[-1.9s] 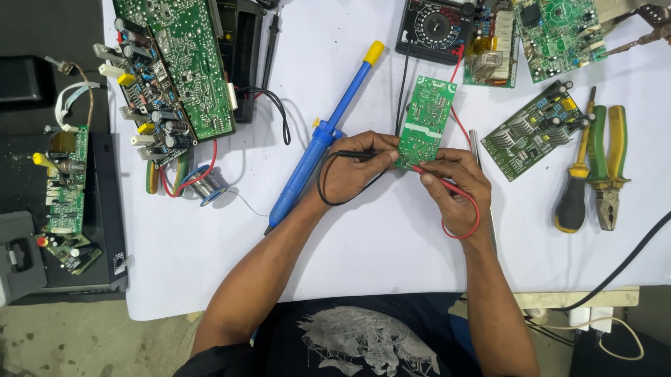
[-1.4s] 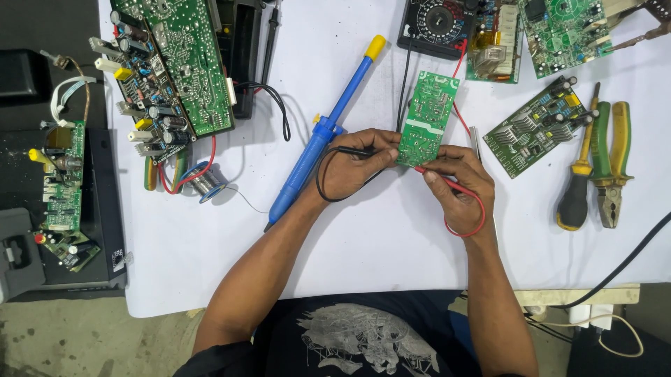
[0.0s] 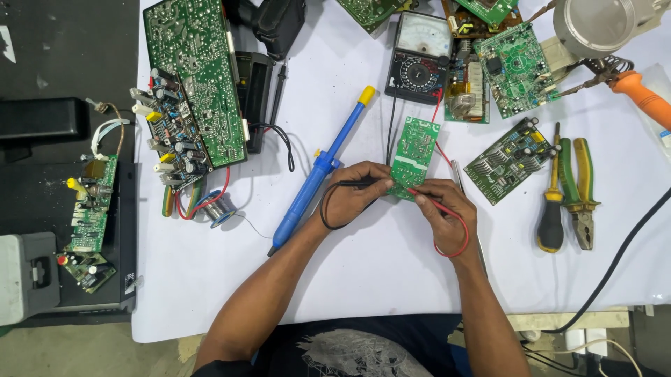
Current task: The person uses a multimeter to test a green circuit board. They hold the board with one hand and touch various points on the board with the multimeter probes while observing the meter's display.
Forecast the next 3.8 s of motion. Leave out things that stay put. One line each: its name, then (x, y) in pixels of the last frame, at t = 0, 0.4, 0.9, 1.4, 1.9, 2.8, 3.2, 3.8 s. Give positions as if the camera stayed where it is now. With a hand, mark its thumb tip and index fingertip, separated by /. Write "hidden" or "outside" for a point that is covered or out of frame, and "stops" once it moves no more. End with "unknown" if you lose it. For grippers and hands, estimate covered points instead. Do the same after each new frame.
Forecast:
red multimeter probe: (430, 201) (432, 198) (432, 197) (434, 197) (434, 197) (464, 144) (459, 153) (461, 155)
black multimeter probe: (365, 182) (363, 183) (362, 184) (359, 182) (361, 181) (377, 150) (382, 156) (381, 156)
left hand: (391, 183)/(391, 180) (389, 182)/(389, 180) (389, 183)/(387, 180) (387, 182)/(387, 180) (386, 179)/(387, 178) (403, 142)/(399, 138) (408, 149)/(405, 144) (409, 151)/(407, 145)
right hand: (419, 195)/(418, 189) (420, 196)/(422, 189) (422, 193)/(423, 188) (424, 193)/(423, 187) (424, 192)/(422, 188) (446, 132)/(445, 131) (444, 144)/(441, 144) (442, 146)/(439, 147)

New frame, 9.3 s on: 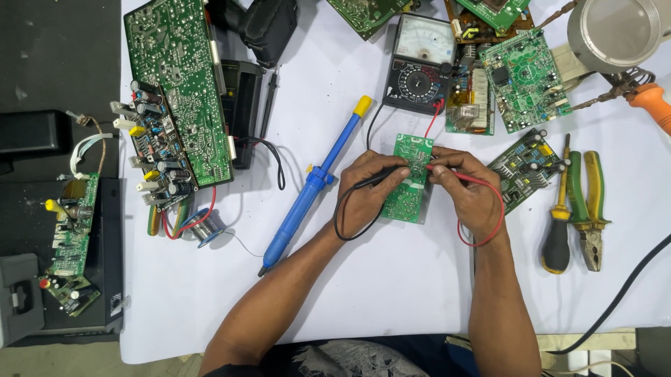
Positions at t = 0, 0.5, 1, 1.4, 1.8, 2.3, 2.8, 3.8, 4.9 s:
red multimeter probe: (454, 175) (453, 173) (452, 172) (453, 171) (442, 184) (427, 192) (433, 190) stops
black multimeter probe: (381, 176) (381, 175) (380, 174) (381, 178) (382, 193) (406, 225) stops
left hand: (407, 170)/(407, 162) (407, 170)/(407, 160) (405, 166)/(406, 158) (409, 172)/(408, 166) (419, 206)/(422, 198) (429, 261)/(442, 254) (441, 250)/(450, 243) (439, 260)/(448, 252) (439, 254)/(447, 244)
right hand: (437, 168)/(434, 165) (436, 166)/(434, 162) (436, 165)/(434, 160) (439, 162)/(439, 156) (434, 182)/(427, 169) (423, 190)/(411, 178) (419, 186)/(413, 175) (414, 190)/(406, 185) (418, 184)/(411, 179)

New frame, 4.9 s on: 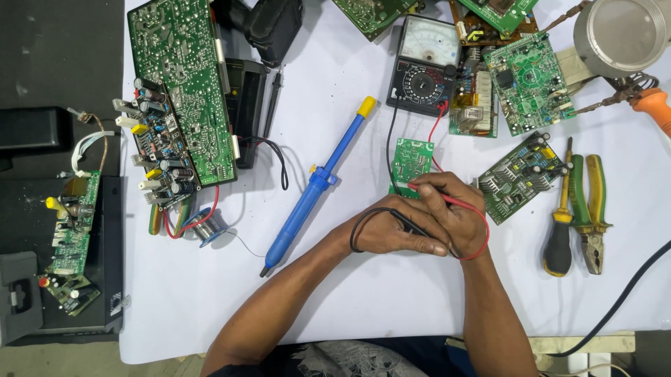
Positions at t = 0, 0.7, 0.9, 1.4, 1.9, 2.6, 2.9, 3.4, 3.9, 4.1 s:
red multimeter probe: (436, 195) (452, 182) (450, 182) (452, 182) (453, 182) (445, 180) (445, 185) (447, 182) (449, 181) (446, 186)
black multimeter probe: (414, 225) (380, 178) (380, 180) (380, 180) (381, 181) (375, 180) stops
left hand: (442, 255)/(450, 245) (407, 178)/(407, 167) (407, 180)/(407, 171) (407, 180)/(408, 169) (408, 177)/(407, 169) (401, 176)/(402, 167) (399, 179)/(400, 172) (399, 182)/(399, 176) (399, 172)/(398, 169) (401, 176)/(401, 173)
right hand: (422, 185)/(414, 180) (431, 176)/(431, 168) (432, 179)/(433, 173) (433, 178)/(432, 174) (432, 177)/(432, 175) (426, 175)/(425, 171) (426, 181)/(425, 176) (429, 178)/(428, 175) (430, 176)/(428, 171) (426, 182)/(425, 179)

